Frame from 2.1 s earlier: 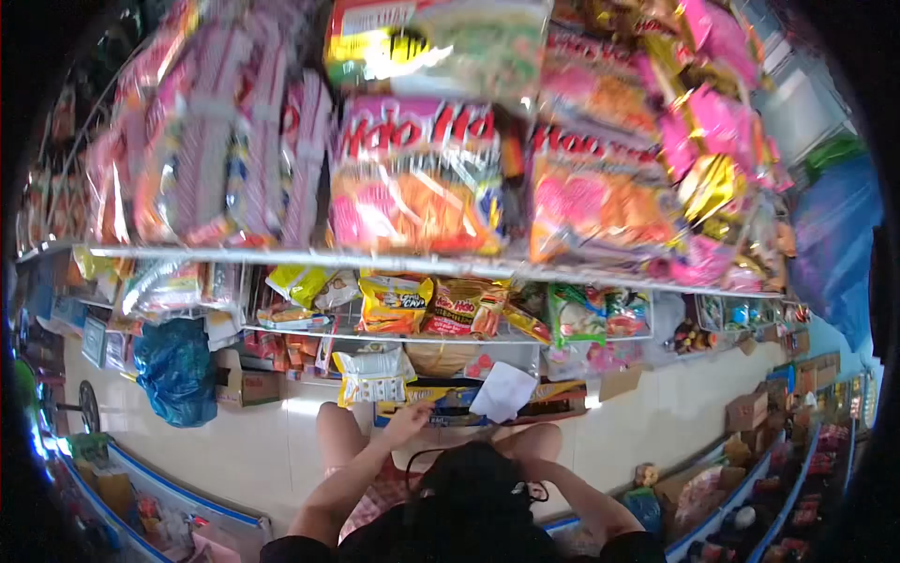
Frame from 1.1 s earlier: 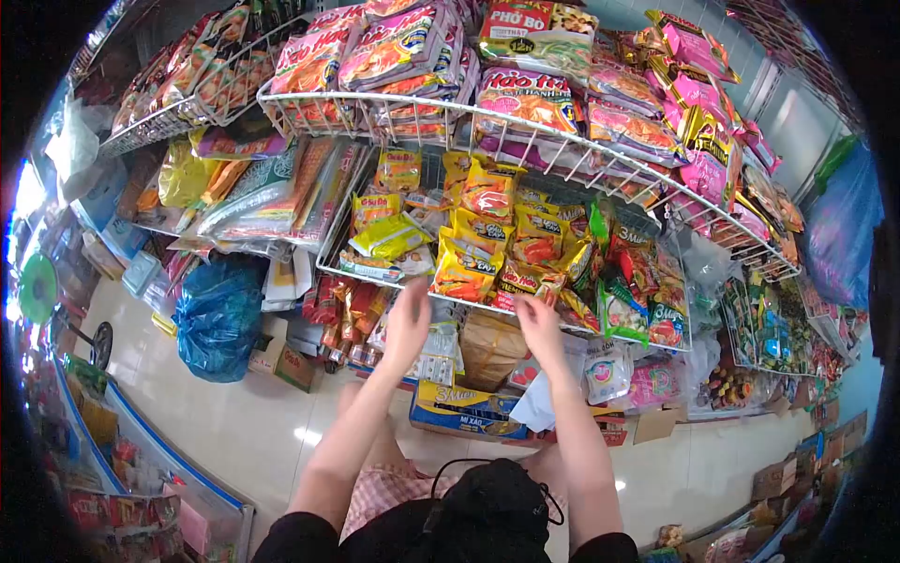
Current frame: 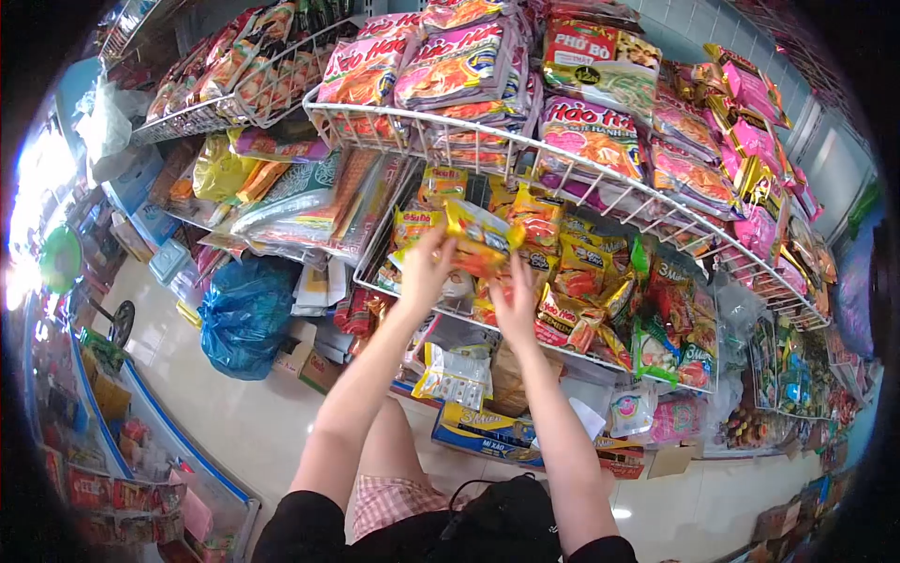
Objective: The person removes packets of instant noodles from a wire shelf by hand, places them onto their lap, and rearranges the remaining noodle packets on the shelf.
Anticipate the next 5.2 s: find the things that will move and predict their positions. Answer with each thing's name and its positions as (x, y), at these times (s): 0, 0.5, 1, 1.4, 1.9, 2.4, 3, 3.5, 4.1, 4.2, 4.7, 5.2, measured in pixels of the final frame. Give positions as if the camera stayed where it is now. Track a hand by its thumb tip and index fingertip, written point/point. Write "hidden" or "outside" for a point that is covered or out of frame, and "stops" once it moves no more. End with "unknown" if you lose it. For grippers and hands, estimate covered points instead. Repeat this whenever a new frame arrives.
yellow Gau Do noodle packet: (478, 241) (400, 250) (400, 249) (400, 249) (400, 249) hidden hidden hidden hidden hidden hidden hidden
yellow Gau Do noodle packet: (529, 267) (529, 267) (517, 272) (521, 270) (470, 229) (405, 242) stops
yellow Gau Do noodle packet: (489, 301) (489, 301) (489, 301) (489, 301) (489, 301) (489, 301) (513, 281) (508, 283) (430, 193) (426, 200) (428, 206) (430, 195)
left hand: (452, 242)/(446, 227) (379, 250)/(377, 242) (480, 271)/(473, 254) (500, 287)/(486, 281) (438, 249)/(432, 233) (378, 252)/(373, 241) (486, 286)/(473, 275) (489, 298)/(475, 289) (418, 183)/(411, 182) (414, 192)/(406, 192) (417, 205)/(407, 188) (525, 373)/(526, 349)
right hand: (494, 280)/(513, 252) (412, 280)/(423, 255) (535, 288)/(547, 269) (524, 290)/(548, 272) (485, 271)/(496, 250) (416, 266)/(419, 245) (512, 297)/(529, 289) (520, 297)/(533, 288) (452, 194)/(456, 192) (441, 201)/(447, 202) (454, 268)/(474, 277) (610, 528)/(547, 527)

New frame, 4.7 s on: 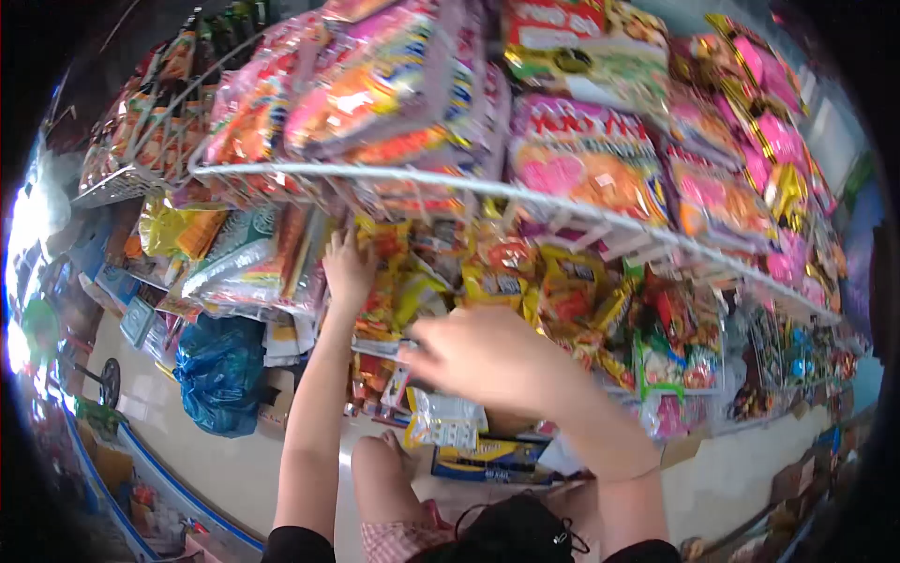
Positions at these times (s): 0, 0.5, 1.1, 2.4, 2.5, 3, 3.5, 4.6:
yellow Gau Do noodle packet: (382, 242) (384, 224) stops
yellow Gau Do noodle packet: (495, 289) (495, 289) (495, 289) (485, 340) (486, 350) (489, 365) stops
yellow Gau Do noodle packet: hidden hidden hidden (496, 310) (496, 310) (493, 301) (492, 298) (496, 285)
left hand: (369, 245)/(355, 226) (519, 443)/(518, 420) (499, 381)/(491, 351) (470, 356)/(445, 330) (471, 352)/(442, 338) (453, 279)/(457, 275) (468, 299)/(470, 285) (553, 359)/(537, 338)
right hand: (415, 361)/(443, 362) outside (605, 436)/(612, 402) (499, 355)/(515, 326) (510, 354)/(518, 333) (523, 299)/(520, 286) (507, 293)/(520, 273) (575, 383)/(589, 360)

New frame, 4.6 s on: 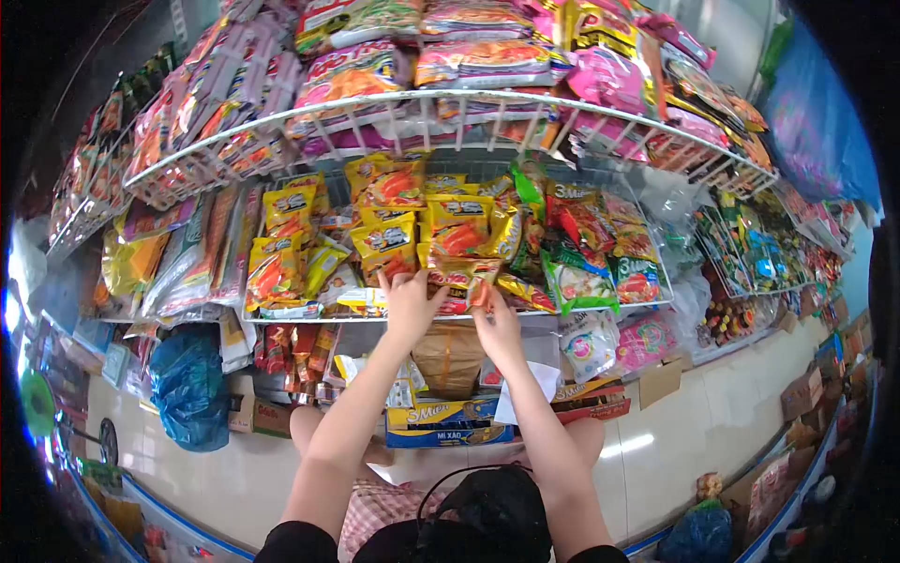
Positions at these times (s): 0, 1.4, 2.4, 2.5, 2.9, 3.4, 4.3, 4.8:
red Hao Hao Premium noodle packet: (461, 281) (359, 266) stops
gold and red 3 Mien noodle packet: (525, 291) (525, 291) (502, 284) (504, 283) (520, 277) (415, 213) (374, 222) (369, 222)
left hand: (445, 290)/(425, 273) (344, 274)/(335, 261) (482, 301)/(475, 297) (485, 296)/(478, 296) (496, 289)/(483, 282) (364, 218)/(361, 208) (358, 232)/(351, 221) (497, 297)/(490, 296)
right hand: (474, 308)/(487, 286) (400, 271)/(394, 266) (506, 295)/(518, 275) (513, 290)/(520, 277) (552, 267)/(552, 266) (447, 215)/(449, 210) (499, 239)/(511, 219) (516, 270)/(508, 244)

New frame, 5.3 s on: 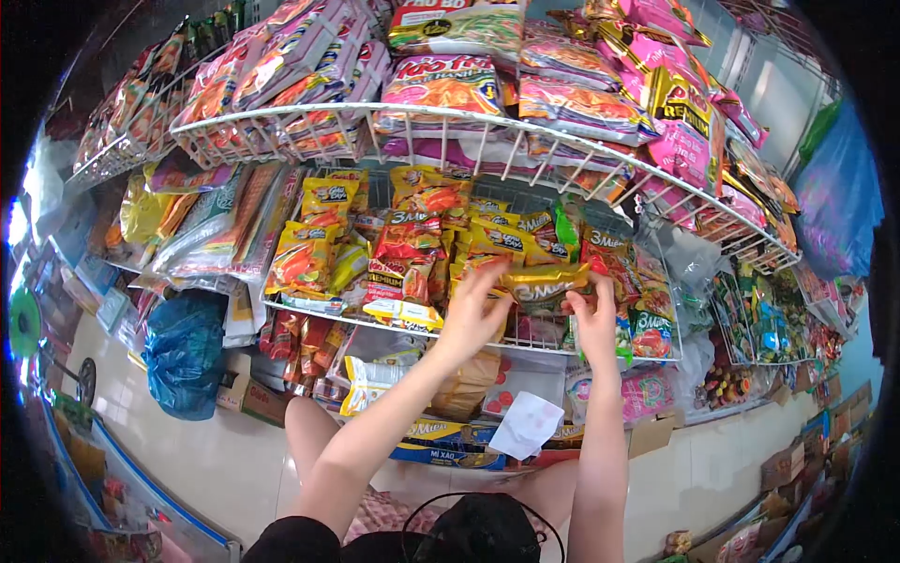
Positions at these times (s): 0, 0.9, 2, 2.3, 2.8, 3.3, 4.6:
gold and green 3 Mien noodle packet: (546, 286) (403, 271) (412, 278) (412, 278) (412, 278) (412, 278) hidden
gold and red 3 Mien noodle packet: (612, 270) (612, 270) (612, 270) (611, 277) (601, 251) (415, 220) (402, 268)
left hand: (506, 300)/(503, 265) (371, 275)/(366, 263) (425, 262)/(426, 236) (596, 265)/(590, 248) (595, 245)/(581, 228) (381, 240)/(373, 215) (430, 296)/(438, 268)
right hand: (570, 289)/(582, 270) (421, 279)/(424, 279) (649, 292)/(651, 286) (643, 302)/(638, 308) (621, 265)/(632, 256) (439, 248)/(449, 227) (495, 299)/(498, 289)

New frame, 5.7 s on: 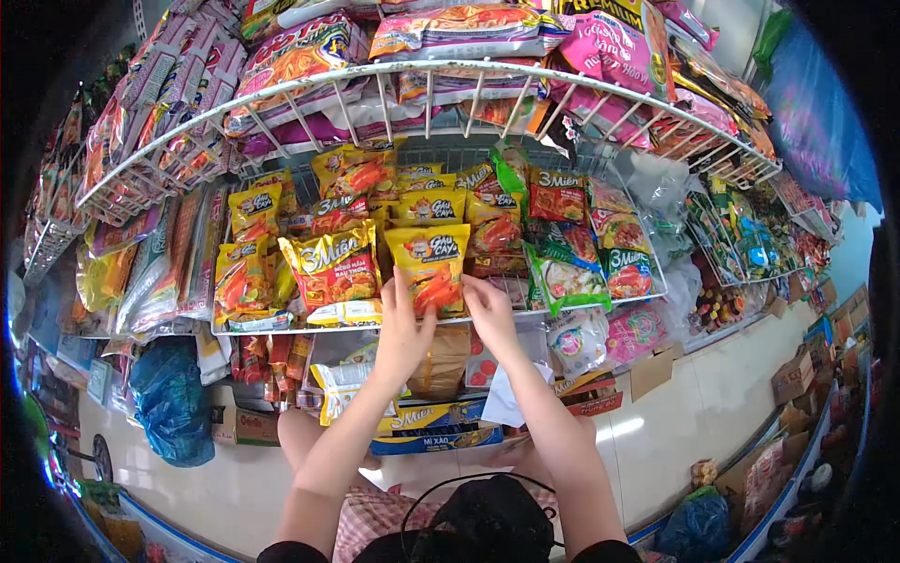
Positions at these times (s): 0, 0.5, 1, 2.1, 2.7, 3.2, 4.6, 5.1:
yellow Gau Do noodle packet: (430, 269) (427, 287) stops
yellow Gau Do noodle packet: (495, 225) (489, 229) (496, 194) (422, 227) stops
light green and white noodle packet: (568, 279) (568, 279) (568, 279) (568, 279) (575, 279) (548, 236) (518, 285) (518, 285)
left hand: (427, 307)/(396, 270) (480, 235)/(462, 209) (486, 212)/(468, 191) (412, 260)/(412, 232) (567, 277)/(552, 276) (512, 269)/(499, 247) (572, 270)/(557, 262) (528, 229)/(528, 205)
right hand: (465, 289)/(464, 276) (500, 221)/(506, 217) (512, 206)/(522, 190) (496, 243)/(498, 228) (612, 274)/(610, 277) (584, 262)/(607, 233) (588, 251)/(592, 246) (593, 247)/(600, 233)

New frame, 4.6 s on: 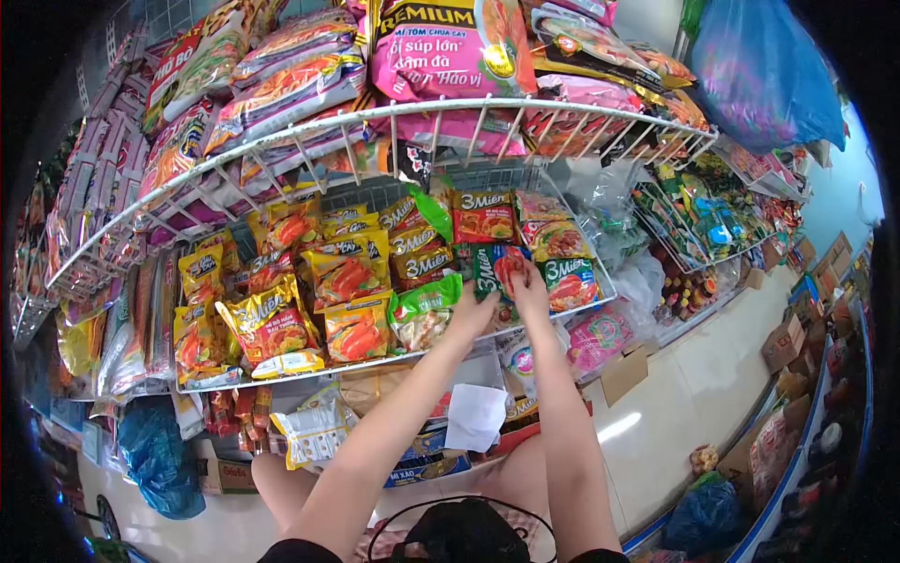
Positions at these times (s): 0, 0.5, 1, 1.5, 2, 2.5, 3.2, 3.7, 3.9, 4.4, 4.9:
green and blue 3 Mien noodle packet: (495, 273) (458, 267) (421, 316) (446, 319) (446, 319) (446, 319) hidden hidden hidden hidden hidden
green and blue 3 Mien noodle packet: (570, 284) (570, 284) (570, 284) (564, 286) (568, 275) (454, 277) (420, 307) (419, 307) (420, 307) (422, 307) (426, 311)
left hand: (498, 293)/(486, 285) (432, 262)/(429, 237) (406, 329)/(414, 306) (527, 308)/(533, 276) (563, 303)/(554, 273) (429, 309)/(427, 287) (397, 340)/(397, 321) (400, 346)/(398, 325) (422, 370)/(403, 340) (474, 421)/(453, 386) (366, 471)/(358, 451)
right hand: (516, 270)/(523, 263) (507, 268)/(520, 249) (451, 318)/(454, 298) (585, 290)/(597, 276) (584, 283)/(594, 272) (484, 294)/(494, 278) (443, 315)/(449, 311) (446, 323)/(450, 316) (446, 323)/(450, 315) (446, 323)/(450, 317) (568, 518)/(570, 512)

